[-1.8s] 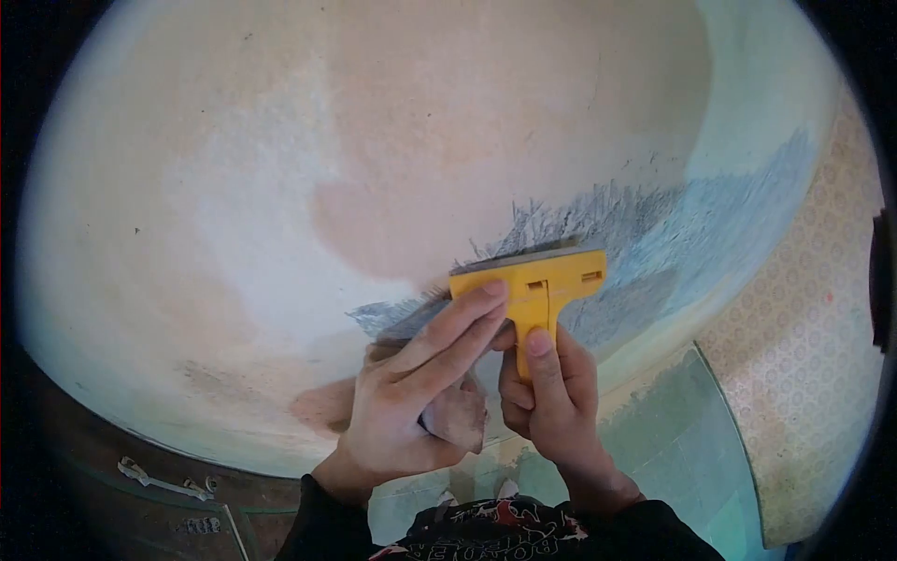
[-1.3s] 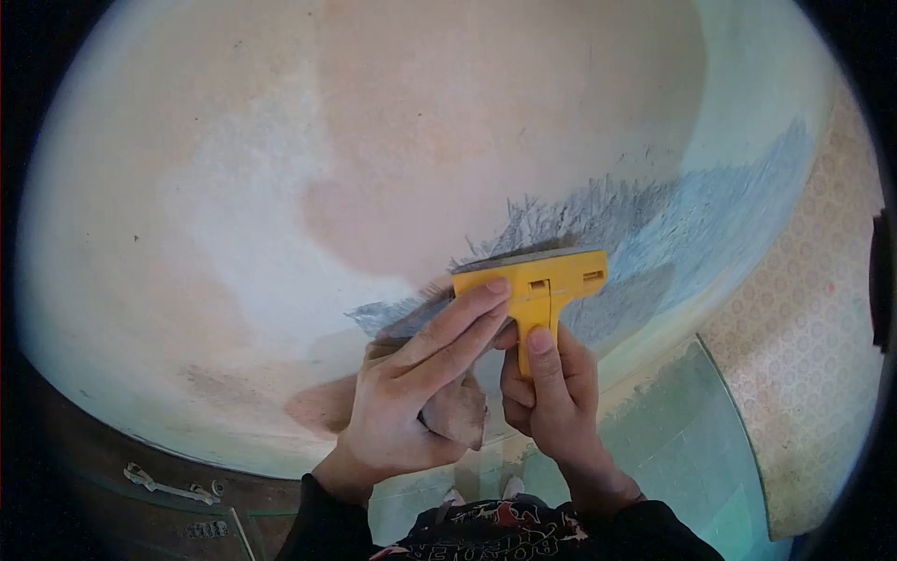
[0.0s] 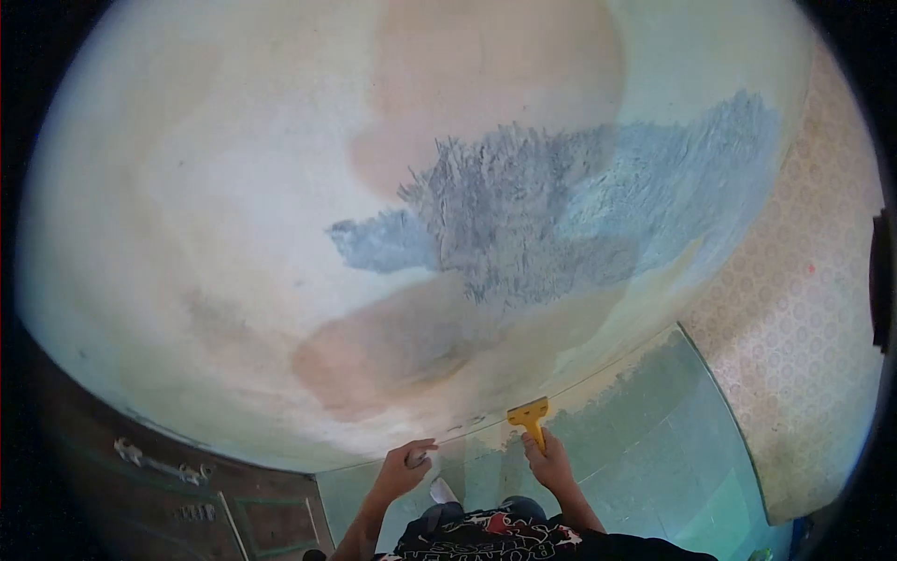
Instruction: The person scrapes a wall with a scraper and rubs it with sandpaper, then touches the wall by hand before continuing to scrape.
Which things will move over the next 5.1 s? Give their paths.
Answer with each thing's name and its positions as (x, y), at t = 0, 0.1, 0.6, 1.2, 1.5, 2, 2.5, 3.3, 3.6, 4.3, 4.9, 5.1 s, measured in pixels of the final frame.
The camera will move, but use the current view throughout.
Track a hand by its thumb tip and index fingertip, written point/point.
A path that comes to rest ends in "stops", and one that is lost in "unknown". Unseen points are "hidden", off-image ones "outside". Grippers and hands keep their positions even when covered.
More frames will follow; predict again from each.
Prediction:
yellow scraper: (531, 418) (525, 429) (564, 544) (600, 548) (580, 537) (526, 489) (528, 431) (538, 369) (540, 370) (557, 377) (567, 396) (586, 418)
piece of brown sandpaper: (416, 457) (414, 475) outside outside outside (428, 497) (429, 226) (430, 186) (418, 171) (444, 195) (522, 345) (508, 421)
left hand: (430, 459)/(433, 442) (429, 475)/(428, 461) outside/(501, 559) outside outside (444, 481)/(432, 483) (437, 250)/(436, 224) (440, 214)/(426, 168) (430, 208)/(424, 157) (445, 218)/(438, 166) (501, 363)/(518, 332) (506, 409)/(508, 401)
right hand: (526, 435)/(529, 442) (524, 448)/(532, 448) (571, 558)/(572, 548) (604, 560)/(605, 553) (584, 550)/(586, 543) (528, 505)/(532, 498) (534, 443)/(537, 438) (546, 382)/(547, 380) (549, 382)/(550, 381) (566, 388)/(565, 386) (574, 410)/(574, 406) (592, 434)/(592, 428)

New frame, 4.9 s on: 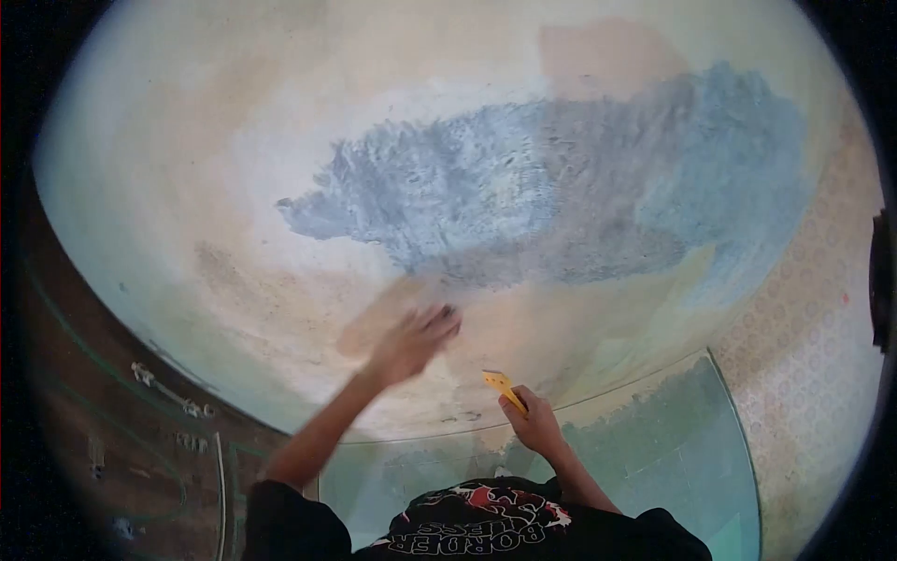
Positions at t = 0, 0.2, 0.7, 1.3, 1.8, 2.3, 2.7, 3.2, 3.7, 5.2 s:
yellow scraper: (502, 386) (517, 412) (561, 495) (620, 559) outside outside outside outside outside (510, 422)
piece of brown sandpaper: (448, 321) (440, 397) (482, 518) outside outside outside outside outside outside (437, 559)
left hand: (428, 335)/(444, 308) (437, 384)/(445, 379) (474, 502)/(486, 499) outside outside outside outside outside outside (448, 560)/(449, 544)
right hand: (504, 400)/(511, 398) (518, 430)/(525, 426) (559, 512)/(565, 503) outside outside outside outside outside outside (504, 431)/(517, 429)

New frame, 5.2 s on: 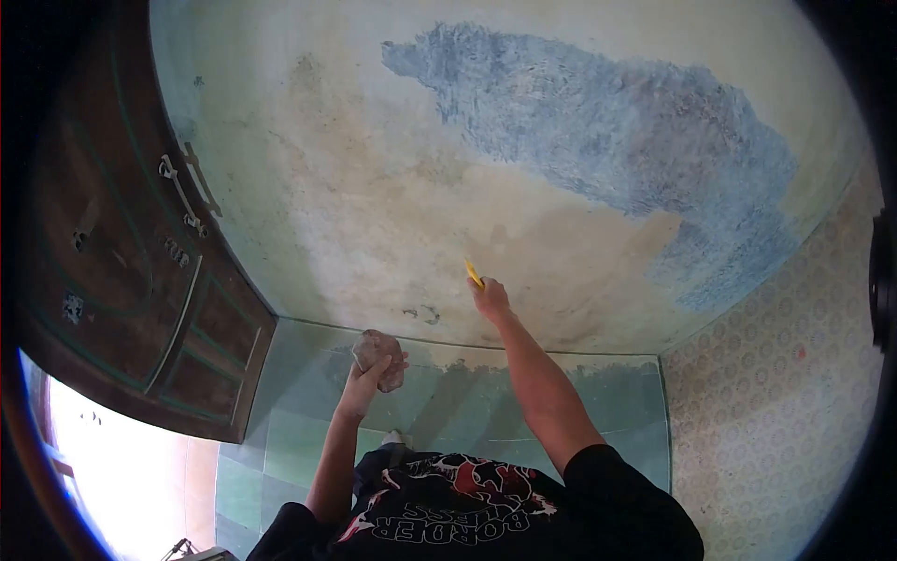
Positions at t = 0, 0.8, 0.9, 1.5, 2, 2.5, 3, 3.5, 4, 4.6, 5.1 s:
yellow scraper: (475, 276) (454, 224) (457, 219) (455, 174) (417, 175) (394, 175) (398, 175) (391, 173) (388, 168) (378, 183) (383, 183)
piece of brown sandpaper: (378, 359) (361, 284) (364, 278) (411, 191) (387, 180) (375, 186) (373, 185) (369, 180) (365, 171) (363, 178) (367, 181)
left hand: (390, 359)/(395, 348) (366, 283)/(372, 283) (369, 275)/(373, 274) (419, 193)/(413, 200) (395, 184)/(395, 182) (381, 185)/(386, 177) (373, 172)/(376, 175) (358, 159)/(369, 164) (354, 158)/(365, 160) (356, 172)/(355, 173) (350, 177)/(354, 176)
right hand: (469, 279)/(478, 288) (444, 228)/(434, 239) (450, 224)/(439, 233) (456, 177)/(444, 186) (414, 179)/(408, 192) (389, 176)/(391, 192) (389, 178)/(390, 190) (367, 185)/(380, 181) (361, 180)/(379, 174) (360, 190)/(373, 188) (363, 190)/(377, 189)

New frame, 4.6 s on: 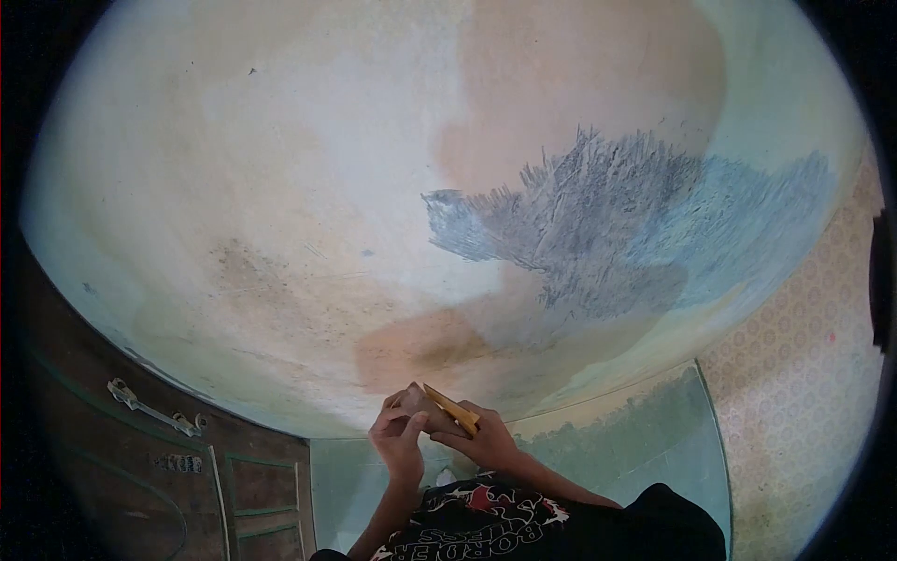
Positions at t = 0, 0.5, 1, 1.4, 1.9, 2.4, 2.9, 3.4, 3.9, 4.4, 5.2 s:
yellow scraper: (454, 411) (463, 410) (470, 406) (473, 404) (470, 402) (461, 407) (456, 405) (454, 407) (457, 398) (489, 344) (544, 267)
piece of brown sandpaper: (430, 412) (437, 415) (445, 409) (448, 405) (446, 404) (427, 407) (402, 419) (417, 431) (416, 427) (449, 412) (479, 371)
left hand: (419, 414)/(414, 409) (409, 417)/(413, 411) (408, 416)/(419, 411) (412, 413)/(417, 409) (439, 416)/(414, 396) (429, 405)/(427, 392) (424, 413)/(416, 412) (419, 409)/(429, 411) (442, 427)/(432, 425) (479, 415)/(471, 400) (527, 374)/(520, 360)
right hand: (435, 437)/(446, 416) (444, 439)/(453, 415) (450, 434)/(458, 410) (452, 431)/(461, 404) (450, 429)/(457, 404) (451, 431)/(454, 413) (454, 422)/(452, 414) (452, 424)/(450, 415) (456, 412)/(449, 414) (484, 356)/(460, 363) (566, 244)/(510, 261)

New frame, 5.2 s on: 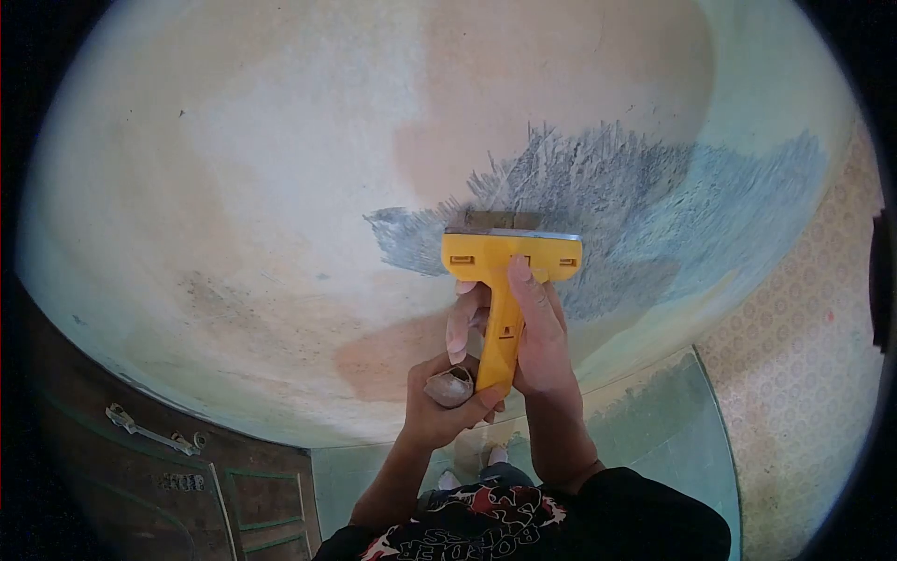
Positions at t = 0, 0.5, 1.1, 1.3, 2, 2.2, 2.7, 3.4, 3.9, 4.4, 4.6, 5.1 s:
yellow scraper: (507, 278) (505, 254) (508, 256) (517, 262) (520, 301) (490, 300) (457, 292) (465, 279) (455, 258) (429, 251) stops
piece of brown sandpaper: (448, 387) (447, 373) (449, 358) (454, 360) (435, 452) (423, 432) (410, 399) (444, 392) (440, 369) (407, 362) stops
left hand: (498, 389)/(492, 373) (497, 377)/(488, 355) (472, 336)/(475, 280) (468, 349)/(482, 285) (467, 411)/(475, 374) (456, 412)/(453, 355) (431, 402)/(424, 318) (451, 384)/(471, 317) (445, 364)/(467, 288) (425, 355)/(439, 276) stops
right hand: (526, 254)/(467, 276) (516, 245)/(480, 301) (520, 245)/(491, 301) (531, 251)/(499, 302) (476, 354)/(497, 278) (468, 352)/(499, 277) (466, 341)/(455, 310) (492, 317)/(452, 310) (500, 285)/(453, 297) (456, 276)/(424, 293) (453, 280)/(420, 293) (453, 283)/(424, 293)

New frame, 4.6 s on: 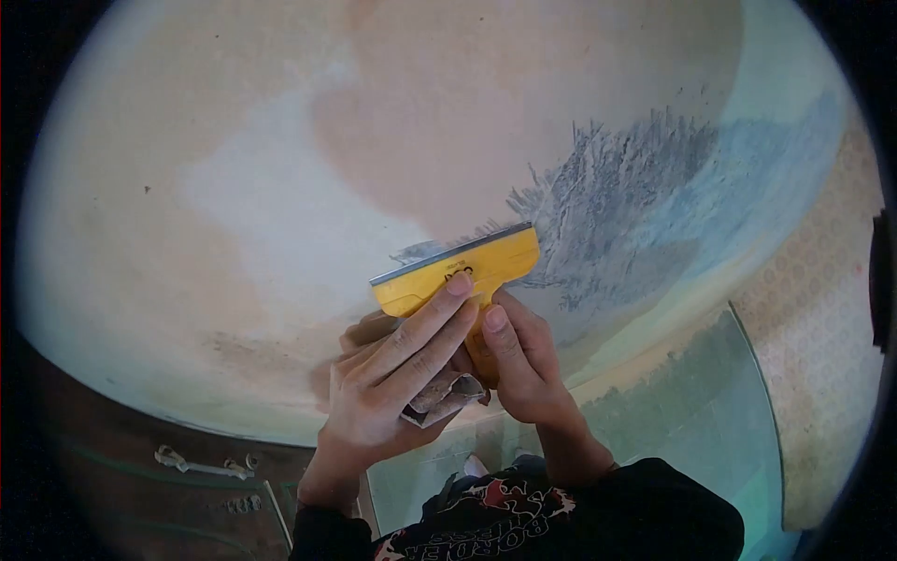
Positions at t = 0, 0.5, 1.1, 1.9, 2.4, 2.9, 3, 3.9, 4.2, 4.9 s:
yellow scraper: (462, 282) (467, 282) (459, 272) (461, 269) (457, 265) (453, 286) stops
left hand: (469, 380)/(476, 310) (469, 383)/(478, 308) (450, 385)/(467, 296) (458, 375)/(476, 296) (459, 379)/(472, 291) (460, 391)/(471, 308) (457, 392)/(469, 309) (482, 386)/(471, 303) (479, 390)/(471, 305) (478, 396)/(478, 305)
right hand: (495, 308)/(460, 321) (495, 314)/(464, 322) (484, 311)/(476, 314) (483, 304)/(473, 330) (481, 302)/(466, 321) (479, 319)/(463, 342) (480, 317)/(459, 338) (476, 307)/(461, 342) (481, 312)/(467, 347) (489, 309)/(472, 353)

